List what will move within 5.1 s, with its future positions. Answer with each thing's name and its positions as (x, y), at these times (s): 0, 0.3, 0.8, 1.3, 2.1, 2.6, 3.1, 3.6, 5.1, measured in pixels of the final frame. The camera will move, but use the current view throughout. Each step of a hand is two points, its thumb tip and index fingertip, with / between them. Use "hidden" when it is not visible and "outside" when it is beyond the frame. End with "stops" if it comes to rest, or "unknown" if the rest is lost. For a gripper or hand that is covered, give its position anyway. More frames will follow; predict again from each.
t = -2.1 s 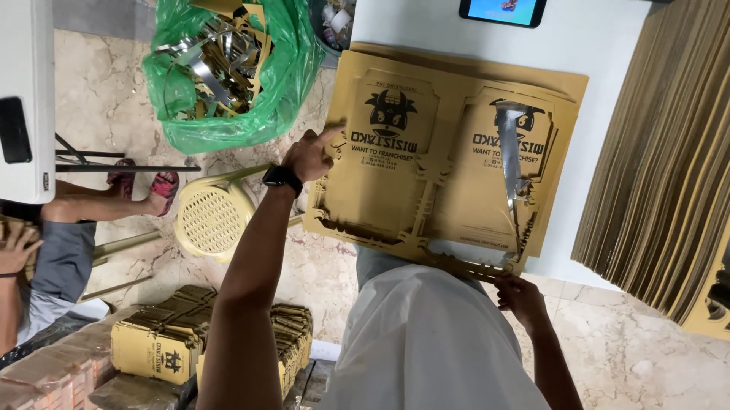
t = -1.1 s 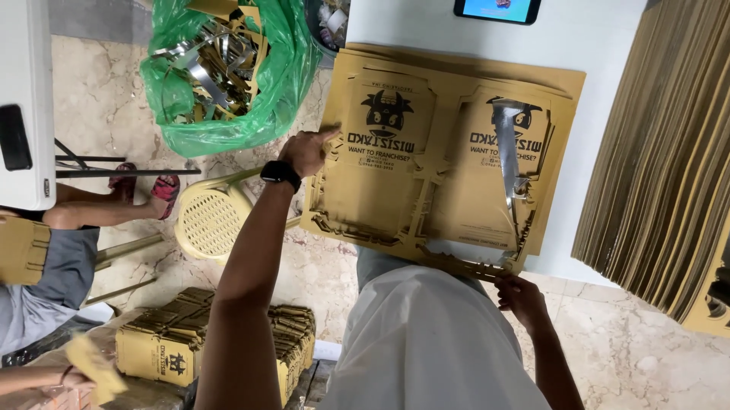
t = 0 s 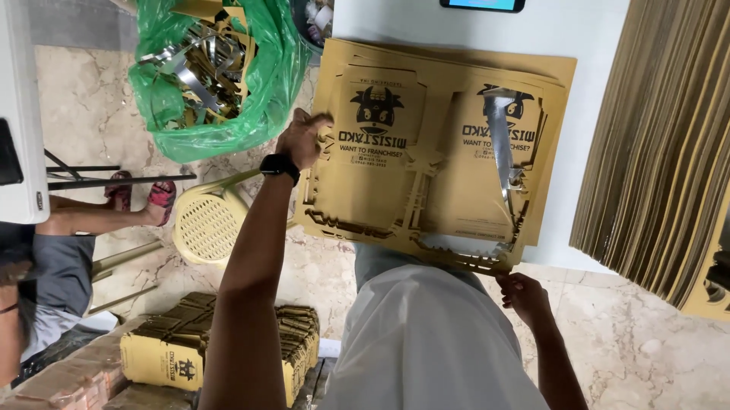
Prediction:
tan die-cut cardboard frames with two openings: (422, 159) (421, 160) (425, 160) (423, 164) (429, 169) (457, 174) (445, 164) (444, 164) (439, 160)
left hand: (319, 148)/(335, 125) (322, 150)/(335, 127) (323, 154)/(338, 128) (337, 167)/(357, 136) (357, 186)/(382, 144) (352, 187)/(382, 146) (356, 193)/(393, 143) (349, 191)/(387, 143) (348, 178)/(373, 130)
right hand: (499, 281)/(500, 281) (498, 275)/(500, 274) (463, 248)/(468, 247) (424, 234)/(421, 219) (404, 271)/(400, 225) (454, 256)/(466, 211) (528, 203)/(532, 165) (526, 199)/(546, 168) (534, 202)/(534, 167)

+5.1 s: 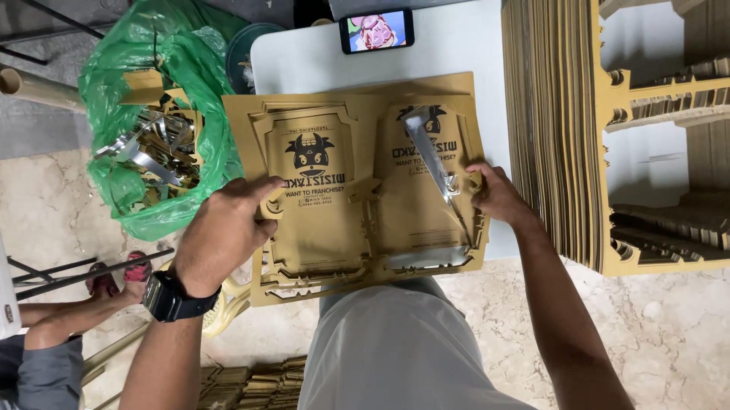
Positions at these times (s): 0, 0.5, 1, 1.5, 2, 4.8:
tan die-cut cardboard frames with two openings: (365, 188) (355, 191) (356, 194) (364, 194) (362, 193) outside
left hand: (273, 226)/(286, 179) (234, 237)/(237, 181) (256, 243)/(269, 197) (261, 236)/(275, 189) (261, 238)/(274, 188) unknown
right hand: (469, 204)/(461, 173) (496, 200)/(476, 160) (469, 199)/(456, 174) (473, 198)/(463, 165) (473, 197)/(461, 170) outside

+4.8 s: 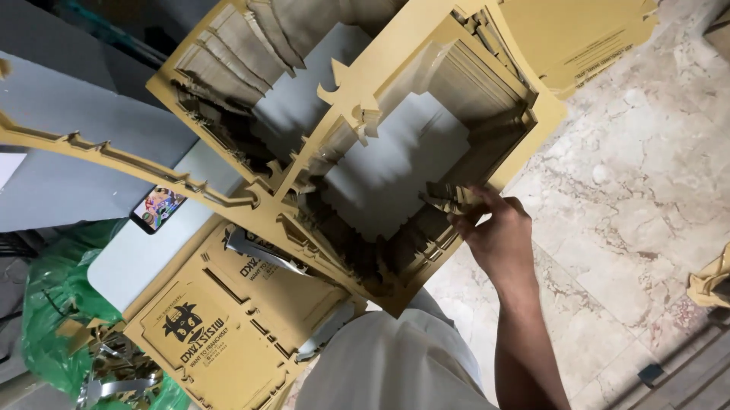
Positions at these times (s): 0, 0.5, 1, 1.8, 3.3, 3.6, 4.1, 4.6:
tan die-cut cardboard frames with two openings: (351, 91) (359, 94) (360, 103) (363, 111) (351, 112) (354, 108) stops
right hand: (457, 222)/(470, 188) (453, 225)/(467, 188) (451, 223)/(466, 187) (451, 226)/(469, 193) (437, 213)/(461, 190) stops

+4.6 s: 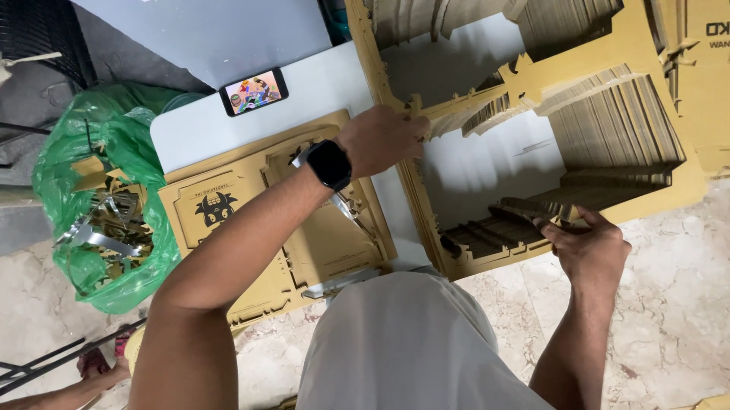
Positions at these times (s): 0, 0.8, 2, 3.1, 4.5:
tan die-cut cardboard frames with two openings: (525, 82) (532, 73) (527, 76) (521, 74) (509, 81)
left hand: (390, 146)/(410, 154) outside (367, 28)/(363, 8) (369, 29)/(376, 14) (411, 135)/(408, 119)
right hand: (534, 221)/(564, 216) (538, 219)/(562, 213) (536, 218)/(578, 204) (505, 101)/(525, 47) (511, 103)/(513, 62)

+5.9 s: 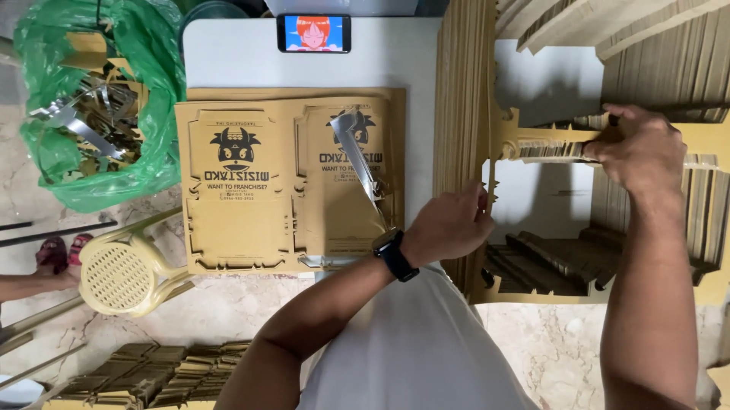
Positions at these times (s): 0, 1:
left hand: (484, 217)/(479, 210) (500, 223)/(512, 220)

